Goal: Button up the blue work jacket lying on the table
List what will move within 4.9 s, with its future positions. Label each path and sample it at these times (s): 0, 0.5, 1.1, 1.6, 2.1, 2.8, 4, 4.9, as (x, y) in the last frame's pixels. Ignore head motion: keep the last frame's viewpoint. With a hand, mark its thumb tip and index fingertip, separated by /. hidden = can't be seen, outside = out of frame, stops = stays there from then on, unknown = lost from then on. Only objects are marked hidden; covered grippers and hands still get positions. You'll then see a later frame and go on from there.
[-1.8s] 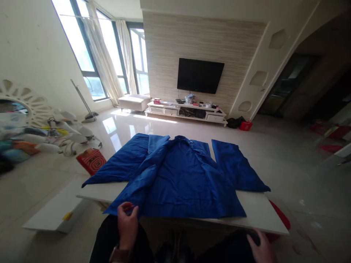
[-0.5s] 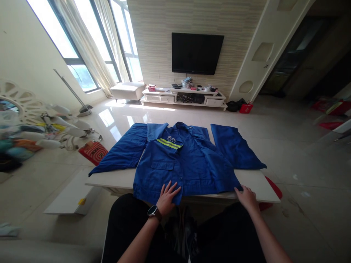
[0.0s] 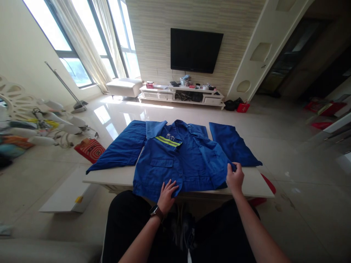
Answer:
left hand: (174, 197)/(179, 186) (176, 201)/(176, 206) (179, 195)/(179, 193) (180, 195)/(180, 195) (181, 195)/(181, 196) (180, 196)/(180, 194) (181, 195)/(180, 201) (182, 197)/(182, 199)
right hand: (226, 166)/(226, 165) (183, 192)/(181, 190) (185, 190)/(182, 192) (182, 194)/(181, 195) (182, 193)/(180, 194) (183, 195)/(179, 195) (186, 209)/(186, 210) (184, 200)/(184, 202)

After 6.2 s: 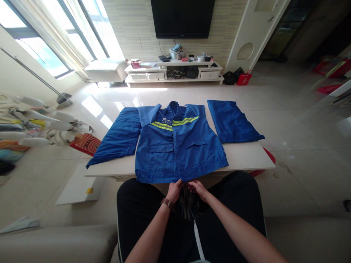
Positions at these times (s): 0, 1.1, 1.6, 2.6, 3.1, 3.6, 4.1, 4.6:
right hand: (188, 182)/(187, 184) (188, 183)/(187, 186) (188, 182)/(188, 187) (185, 176)/(185, 178) (186, 176)/(184, 178) (185, 176)/(183, 178) (186, 178)/(187, 180) (183, 179)/(184, 180)

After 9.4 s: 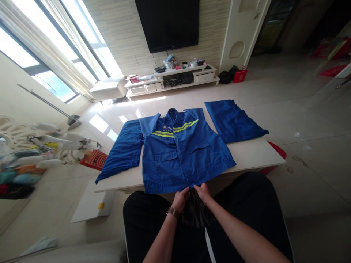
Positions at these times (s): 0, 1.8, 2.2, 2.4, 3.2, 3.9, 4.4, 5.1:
left hand: (190, 187)/(189, 190) (188, 184)/(188, 192) (188, 185)/(189, 190) (188, 185)/(189, 190) (188, 185)/(191, 190) (184, 175)/(186, 177) (187, 164)/(187, 163) (184, 164)/(186, 163)
right hand: (192, 184)/(193, 186) (188, 191)/(193, 196) (183, 174)/(185, 171) (188, 169)/(189, 166) (194, 169)/(193, 159) (192, 165)/(190, 162) (194, 161)/(191, 161) (192, 163)/(188, 164)

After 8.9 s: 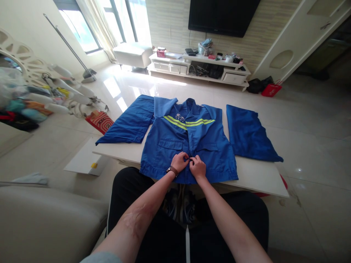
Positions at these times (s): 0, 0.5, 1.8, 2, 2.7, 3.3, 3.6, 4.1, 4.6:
blue work jacket with yellow stripes: (188, 139) (188, 139) (189, 143) (189, 147) (189, 150) (192, 145) stops
left hand: (188, 159)/(189, 159) (187, 160)/(188, 157) (188, 163)/(191, 156) (185, 171)/(189, 162) (183, 163)/(185, 163) (187, 157)/(188, 156) stops
right hand: (193, 160)/(190, 158) (195, 160)/(192, 159) (198, 158)/(195, 157) (197, 163)/(193, 161) (196, 167)/(189, 160) (193, 160)/(192, 159) (194, 160)/(193, 161) (193, 156)/(188, 155) (192, 157)/(188, 157)

